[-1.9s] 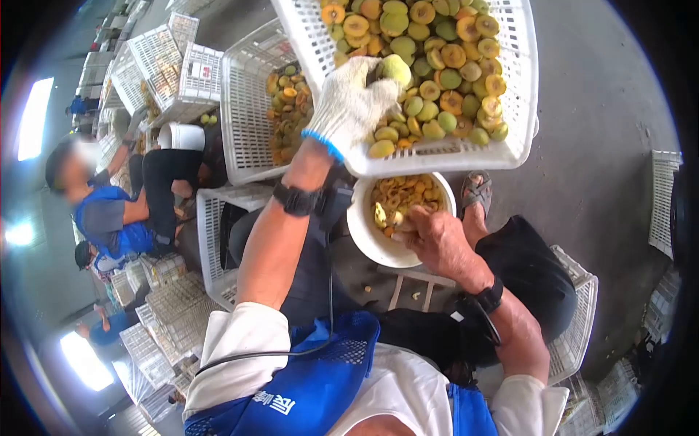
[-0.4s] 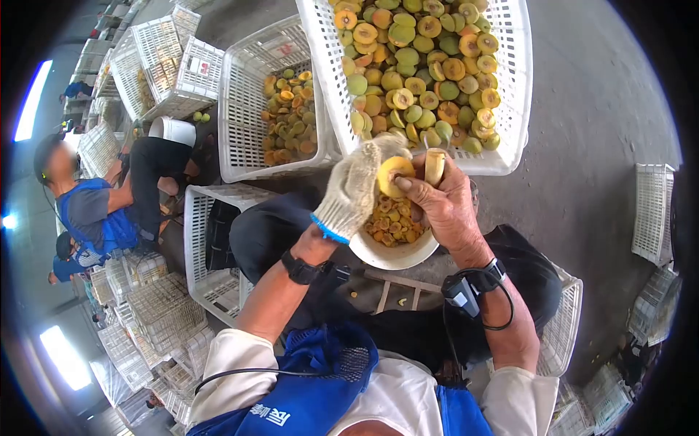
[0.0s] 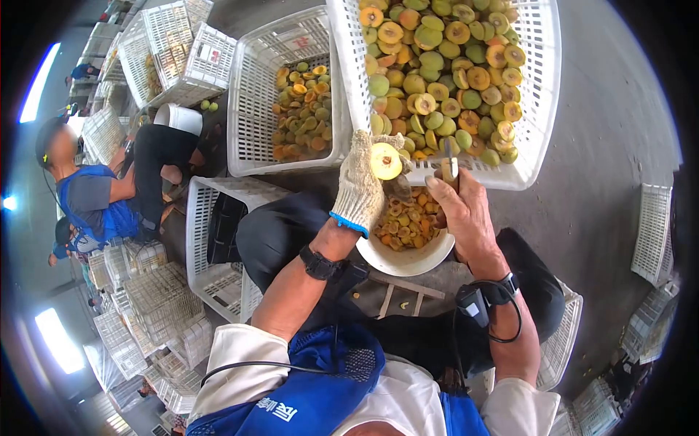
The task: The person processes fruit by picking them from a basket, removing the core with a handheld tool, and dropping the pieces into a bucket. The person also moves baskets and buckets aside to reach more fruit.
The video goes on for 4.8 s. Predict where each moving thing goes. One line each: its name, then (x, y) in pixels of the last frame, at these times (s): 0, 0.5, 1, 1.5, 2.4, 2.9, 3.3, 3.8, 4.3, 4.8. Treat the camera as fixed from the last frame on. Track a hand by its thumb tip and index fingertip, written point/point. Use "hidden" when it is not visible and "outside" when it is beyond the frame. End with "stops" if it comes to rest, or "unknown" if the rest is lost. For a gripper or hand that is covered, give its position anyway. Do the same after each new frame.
wooden-handled metal loop coring tool: (449, 162) (414, 170) (409, 168) (403, 176) (396, 230) (419, 221) (440, 204) (482, 150) (433, 146) (415, 149)
green-yellow fruit half: hidden hidden hidden hidden hidden hidden hidden (458, 152) (395, 138) (407, 140)
left hand: (359, 136)/(394, 140) (360, 133)/(388, 134) (376, 144)/(396, 140) (385, 147)/(397, 146) (379, 136)/(395, 137) (328, 114)/(311, 102) (433, 104)/(418, 93) (445, 153)/(441, 141) (391, 127)/(405, 121) (398, 133)/(408, 125)
right hand: (430, 182)/(437, 184) (407, 189)/(428, 185) (424, 198)/(425, 179) (414, 204)/(420, 183) (415, 241)/(415, 229) (433, 239)/(436, 228) (444, 225)/(455, 210) (462, 171)/(470, 169) (422, 166)/(435, 159) (421, 192)/(430, 178)

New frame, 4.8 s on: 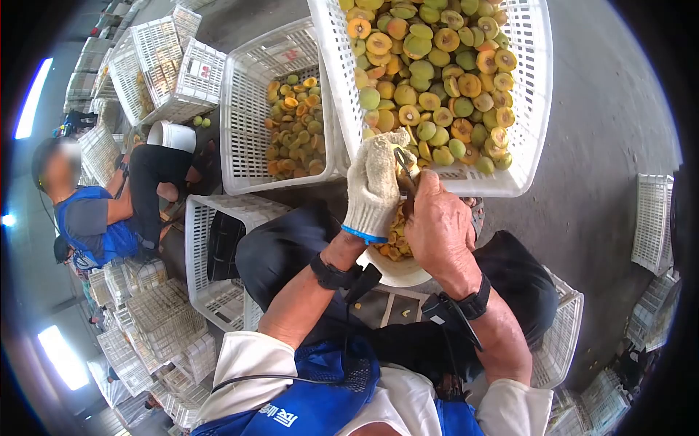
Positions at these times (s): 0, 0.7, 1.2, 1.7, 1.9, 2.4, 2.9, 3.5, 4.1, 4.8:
wooden-handled metal loop coring tool: (408, 166) (417, 196) (418, 199) (421, 220) (406, 246) (409, 247) (423, 230) (427, 238) (434, 222) (416, 238)
green-yellow fruit half: (400, 158) (411, 181) (416, 188) (422, 195) (382, 167) hidden hidden hidden hidden hidden
green-yellow fruit half: hidden hidden hidden hidden hidden hidden hidden hidden (408, 149) (385, 203)
left hand: (390, 152)/(400, 142) (404, 161)/(415, 171) (410, 169)/(411, 174) (419, 177)/(429, 182) (382, 152)/(395, 158) (376, 141)/(371, 129) (415, 132)/(406, 119) (420, 146)/(407, 136) (412, 155)/(409, 150) (386, 204)/(384, 193)
right hand: (416, 209)/(424, 194) (433, 222)/(437, 210) (435, 218)/(437, 207) (426, 246)/(423, 244) (420, 257)/(419, 247) (419, 263)/(425, 251) (436, 251)/(437, 241) (435, 256)/(440, 243) (426, 241)/(443, 234) (421, 251)/(429, 241)

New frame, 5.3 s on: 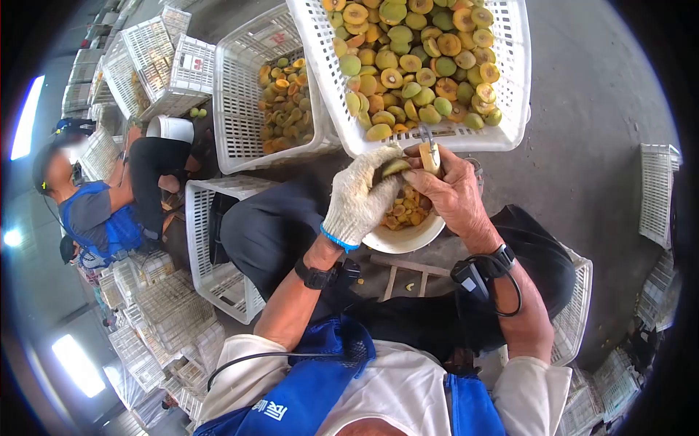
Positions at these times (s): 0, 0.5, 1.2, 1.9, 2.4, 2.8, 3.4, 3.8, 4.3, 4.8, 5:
wooden-handled metal loop coring tool: (430, 155) (420, 135) (393, 147) (397, 172) (403, 183) (402, 188) (406, 199) (419, 169) (397, 194) (459, 158) (468, 147)
green-yellow fruit half: (394, 168) (384, 153) (374, 145) (383, 157) (375, 158) (368, 158) (359, 159) hidden hidden hidden hidden
left hand: (395, 178)/(392, 153) (378, 137)/(402, 138) (351, 121)/(385, 125) (375, 139)/(391, 147) (392, 151)/(401, 152) (392, 159)/(399, 164) (341, 134)/(366, 141) (387, 166)/(390, 156) (325, 130)/(303, 115) (417, 99)/(412, 83) (412, 84)/(404, 70)
right hand: (411, 173)/(412, 163) (403, 153)/(420, 149) (410, 170)/(412, 154) (409, 189)/(414, 176) (415, 198)/(419, 185) (413, 201)/(415, 187) (411, 219)/(422, 204) (404, 175)/(401, 170) (387, 218)/(407, 206) (443, 171)/(458, 164) (449, 158)/(462, 157)

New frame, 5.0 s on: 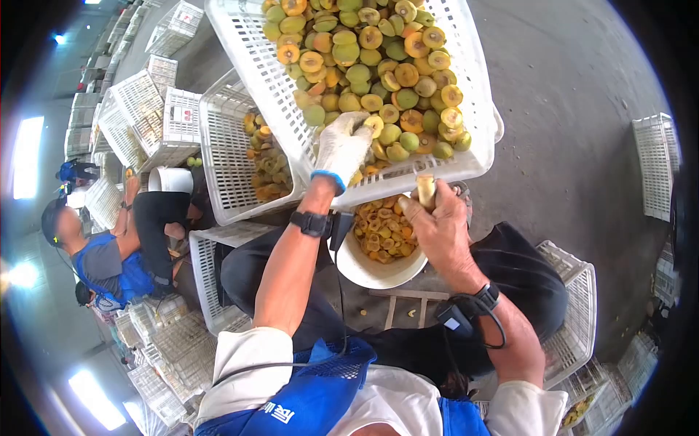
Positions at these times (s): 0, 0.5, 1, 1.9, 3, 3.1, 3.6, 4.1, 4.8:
wooden-handled metal loop coring tool: (426, 187) (410, 167) (361, 176) (354, 201) (397, 204) (418, 188) (451, 167) (416, 158) (378, 146)
green-yellow fruit half: (372, 126) (374, 193) (330, 180) (348, 185) hidden hidden hidden hidden hidden
green-yellow fruit half: hidden hidden hidden hidden hidden hidden hidden (368, 172) (328, 180)
left hand: (370, 127)/(363, 113) (346, 180)/(370, 170) (309, 164)/(343, 162) (344, 183)/(345, 171) (273, 159)/(254, 147) (283, 153)/(268, 140) (420, 149)/(414, 131) (351, 167)/(366, 148) (341, 180)/(345, 161)
right hand: (406, 202)/(421, 199) (382, 185)/(387, 172) (359, 199)/(375, 195) (363, 223)/(368, 207) (406, 222)/(413, 213) (417, 209)/(428, 202) (441, 183)/(455, 183) (394, 182)/(395, 171) (364, 177)/(378, 175)

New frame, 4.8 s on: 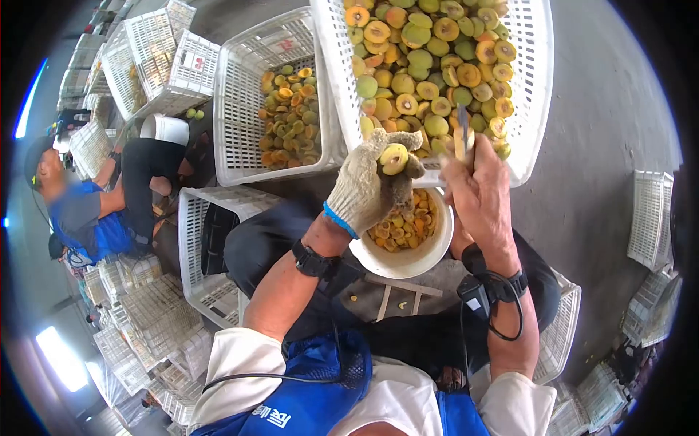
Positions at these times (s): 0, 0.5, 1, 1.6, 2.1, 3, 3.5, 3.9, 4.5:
wooden-handled metal loop coring tool: (463, 140) (412, 166) (410, 182) (417, 187) (410, 178) (417, 183) (425, 197) (419, 210) (430, 226)
green-yellow fruit half: (393, 158) (397, 154) (403, 159) (412, 167) (398, 153) (407, 164) (413, 172) hidden hidden
left hand: (410, 162)/(415, 143) (376, 133)/(404, 132) (397, 153)/(406, 143) (411, 164)/(413, 145) (389, 146)/(401, 135) (405, 159)/(412, 154) (412, 165)/(421, 166) (409, 164)/(422, 175) (347, 146)/(348, 139)
right hand: (442, 165)/(455, 167) (420, 198)/(428, 182) (412, 208)/(425, 196) (418, 205)/(425, 198) (413, 206)/(425, 190) (429, 216)/(436, 205) (434, 225)/(434, 210) (431, 237)/(427, 226) (440, 245)/(441, 230)

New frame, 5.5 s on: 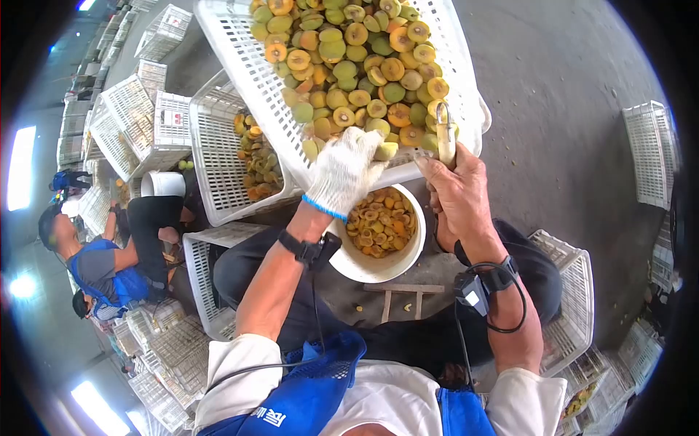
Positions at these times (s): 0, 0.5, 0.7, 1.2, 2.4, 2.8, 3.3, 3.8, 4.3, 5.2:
wooden-handled metal loop coring tool: (446, 140) (389, 131) (349, 149) (313, 175) (327, 178) (328, 183) (329, 178) (332, 175) (330, 181) (336, 183)
yellow-orange fruit half: (384, 152) (351, 167) (329, 184) (288, 167) (310, 164) (313, 173) (313, 168) (314, 163) (315, 163) (325, 168)
left hand: (375, 168)/(377, 140) (316, 165)/(325, 147) (315, 170)/(339, 154) (262, 160)/(292, 146) (299, 163)/(305, 151) (300, 168)/(309, 155) (289, 150)/(317, 148) (294, 153)/(314, 143) (296, 160)/(315, 148) (311, 160)/(328, 156)
right hand: (423, 159)/(428, 158) (360, 164)/(369, 154) (331, 176)/(345, 159) (327, 202)/(331, 190) (342, 207)/(344, 194) (340, 210)/(343, 196) (346, 201)/(347, 189) (337, 206)/(348, 194) (337, 209)/(344, 196) (346, 207)/(353, 197)

